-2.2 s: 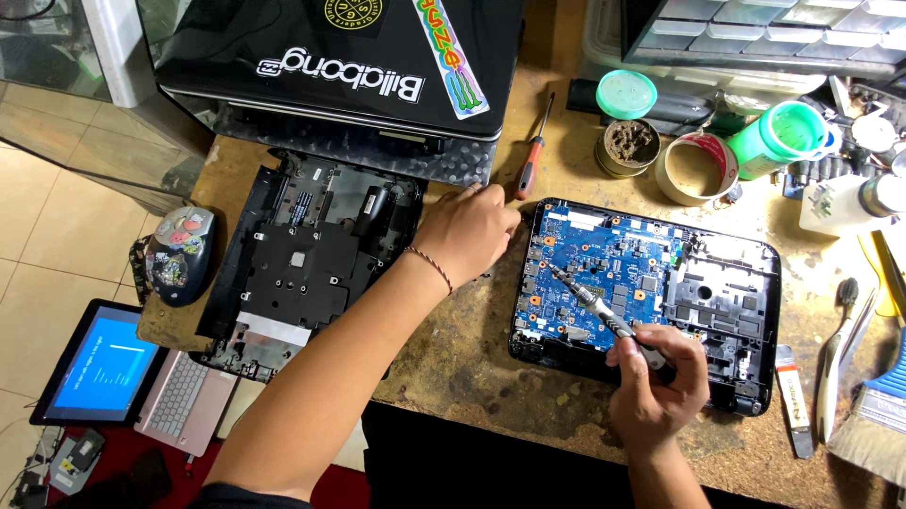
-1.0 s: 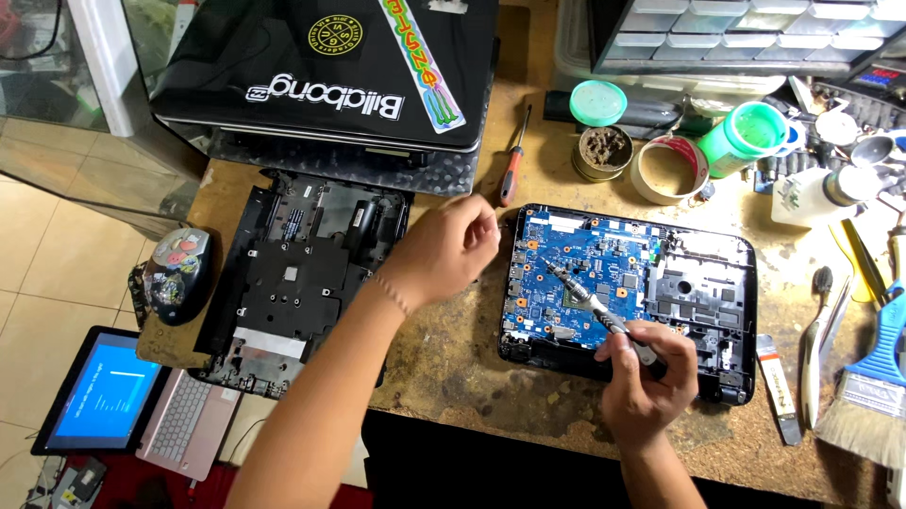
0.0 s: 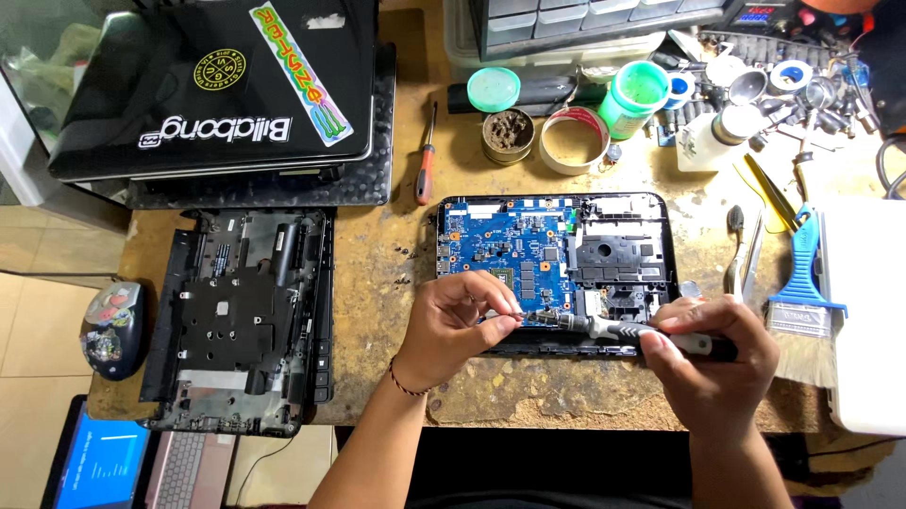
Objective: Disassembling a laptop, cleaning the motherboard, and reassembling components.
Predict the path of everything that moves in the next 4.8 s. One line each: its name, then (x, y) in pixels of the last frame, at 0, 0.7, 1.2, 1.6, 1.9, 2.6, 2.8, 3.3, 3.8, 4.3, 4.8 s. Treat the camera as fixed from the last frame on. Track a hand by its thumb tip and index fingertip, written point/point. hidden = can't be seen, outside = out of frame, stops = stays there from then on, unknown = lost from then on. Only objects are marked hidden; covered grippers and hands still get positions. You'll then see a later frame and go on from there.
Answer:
silver and black precision screwdriver: (630, 332) (664, 349) (667, 345) (738, 334) (703, 321) (672, 310) (668, 303) (639, 298) (639, 291) (635, 290) (630, 291)
tiny black screw: (520, 318) (547, 328) (551, 329) hidden hidden hidden hidden hidden hidden hidden hidden
left hand: (512, 320)/(506, 316) (540, 331)/(534, 326) (543, 331)/(537, 327) (572, 334)/(581, 315) (567, 338)/(589, 314) (583, 340)/(585, 316) (583, 340)/(585, 316) (581, 343)/(587, 310) (588, 352)/(590, 308) (589, 347)/(583, 314) (587, 350)/(582, 319)
right hand: (645, 335)/(672, 336) (678, 352)/(705, 354) (679, 347)/(713, 348) (723, 333)/(754, 331) (690, 324)/(712, 327) (667, 312)/(676, 317) (664, 317)/(676, 303) (618, 313)/(660, 291) (625, 304)/(673, 289) (622, 304)/(659, 274) (619, 310)/(651, 291)

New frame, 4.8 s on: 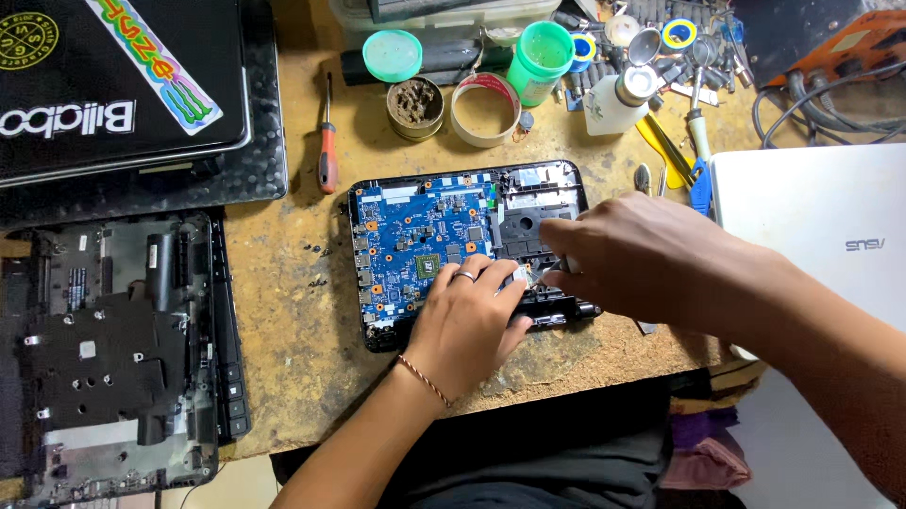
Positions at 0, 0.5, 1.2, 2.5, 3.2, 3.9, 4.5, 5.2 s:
silver and black precision screwdriver: (563, 263) (674, 232) (627, 221) (608, 225) (608, 225) (608, 218) (488, 249) (460, 247)
left hand: (526, 325)/(518, 294) (466, 319)/(460, 279) (311, 323)/(297, 286) (370, 335)/(359, 297) (348, 327)/(362, 294) (276, 303)/(282, 297) (319, 285)/(324, 283) (304, 265)/(307, 274)
right hand: (554, 283)/(582, 260) (658, 252)/(669, 236) (622, 247)/(641, 239) (378, 332)/(364, 262) (387, 335)/(385, 283) (607, 231)/(619, 209) (497, 261)/(503, 239) (491, 271)/(501, 267)

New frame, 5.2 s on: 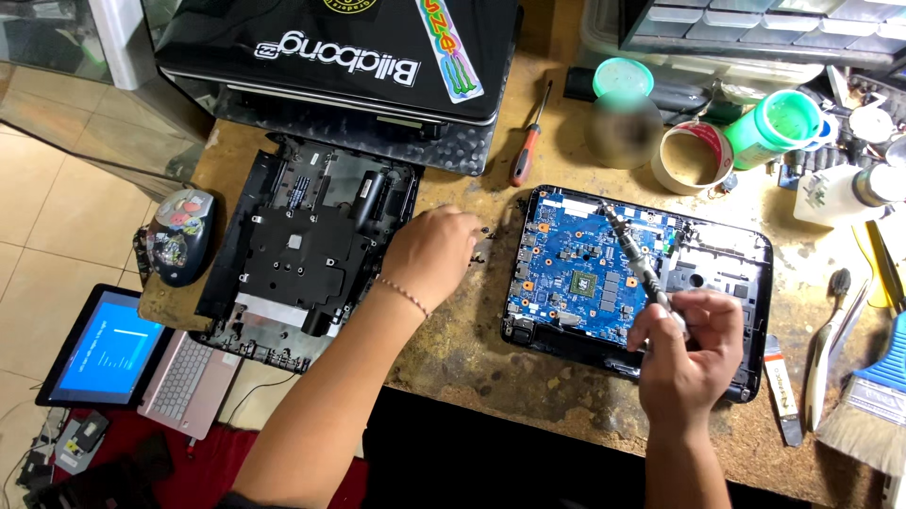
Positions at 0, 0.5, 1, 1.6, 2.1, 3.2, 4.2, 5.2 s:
silver and black precision screwdriver: (644, 273) (647, 288) (650, 353) (663, 360) (596, 326) hidden hidden hidden
left hand: (471, 237)/(469, 246) (476, 226)/(467, 254) (531, 337)/(528, 322) (539, 344)/(538, 335) (470, 323)/(493, 324) (513, 329)/(524, 273) (534, 329)/(510, 202) (529, 329)/(525, 205)
right hand: (659, 306)/(674, 307) (673, 308)/(686, 306) (658, 361)/(702, 368) (663, 364)/(707, 361) (581, 338)/(610, 321) (523, 330)/(548, 296) (517, 322)/(526, 276) (511, 310)/(544, 308)

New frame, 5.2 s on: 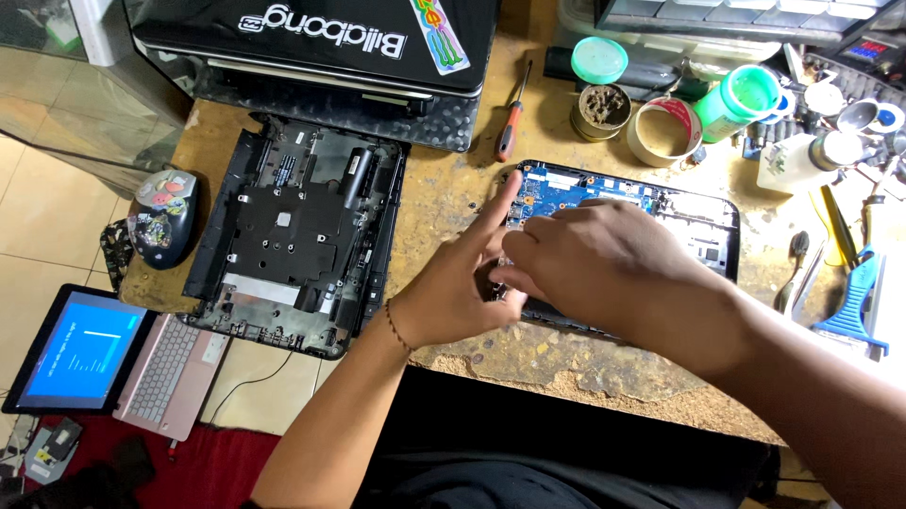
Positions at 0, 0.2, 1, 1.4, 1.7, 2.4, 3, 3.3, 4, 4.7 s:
silver and black precision screwdriver: hidden hidden hidden hidden hidden (646, 272) (719, 280) (714, 292) (707, 297) (713, 306)
left hand: (523, 294)/(517, 174) (522, 286)/(521, 180) (522, 294)/(523, 180) (483, 254)/(493, 177) (454, 231)/(458, 193) (473, 201)/(462, 215) (465, 213)/(458, 220) (516, 228)/(514, 233) (595, 252)/(598, 246) (602, 259)/(609, 260)
right hand: (506, 275)/(536, 274) (515, 290)/(520, 254) (511, 274)/(534, 246) (525, 282)/(523, 258) (539, 294)/(522, 293) (634, 290)/(650, 271) (723, 287)/(739, 288) (710, 296)/(733, 295) (714, 305)/(746, 306) (714, 318)/(754, 314)

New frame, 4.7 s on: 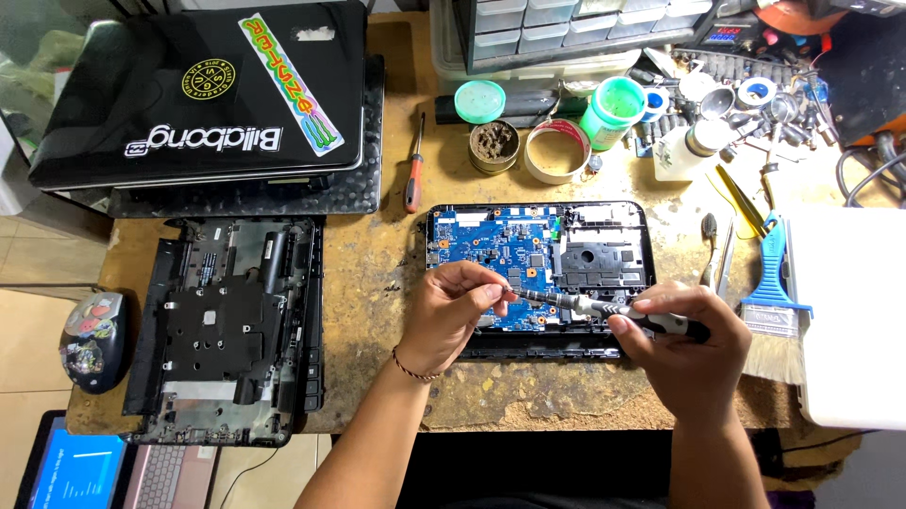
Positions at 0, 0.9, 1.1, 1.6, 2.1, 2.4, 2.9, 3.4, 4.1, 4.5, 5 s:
silver and black precision screwdriver: (612, 311) (656, 285) (649, 220) (581, 176) (579, 174) (577, 174) (560, 181) (536, 178) stops
left hand: (500, 289)/(504, 290) (502, 260)/(509, 257) (519, 246)/(522, 226) (513, 255)/(523, 228) (521, 257)/(526, 229) (522, 257)/(526, 228) stops
right hand: (616, 321)/(646, 311) (651, 293)/(688, 278) (636, 231)/(670, 217) (573, 188)/(585, 167) (572, 181)/(581, 161) (570, 184)/(580, 165) (553, 188)/(553, 178) (525, 167)/(550, 143) (534, 164)/(567, 139) (535, 160)/(567, 146) (540, 156)/(570, 135)

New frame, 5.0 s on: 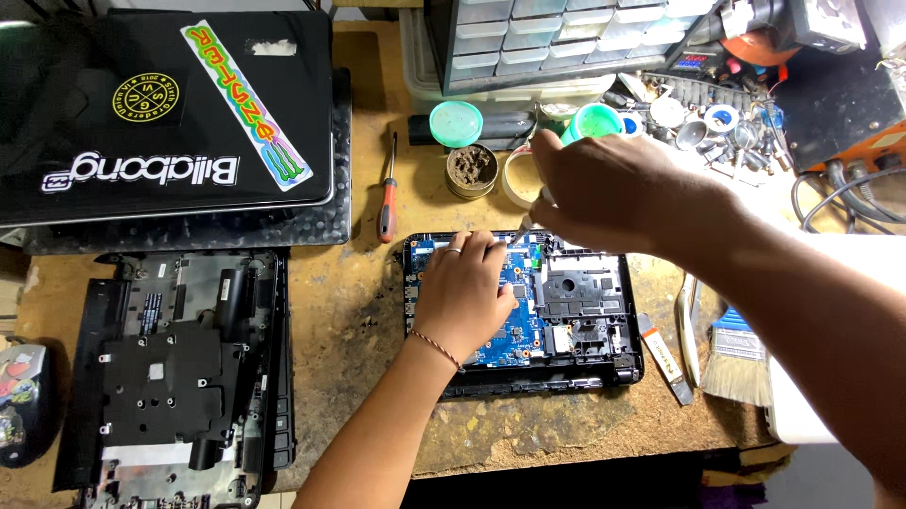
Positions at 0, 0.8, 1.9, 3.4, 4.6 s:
silver and black precision screwdriver: (531, 218) (533, 217) (539, 211) (681, 263) hidden
left hand: (502, 285)/(503, 249) (503, 285)/(500, 249) (502, 286)/(500, 250) (507, 281)/(513, 240) (202, 443)/(142, 414)
right hand: (530, 194)/(558, 168) (529, 192)/(550, 171) (545, 214)/(543, 209) (683, 269)/(686, 258) (431, 312)/(437, 283)

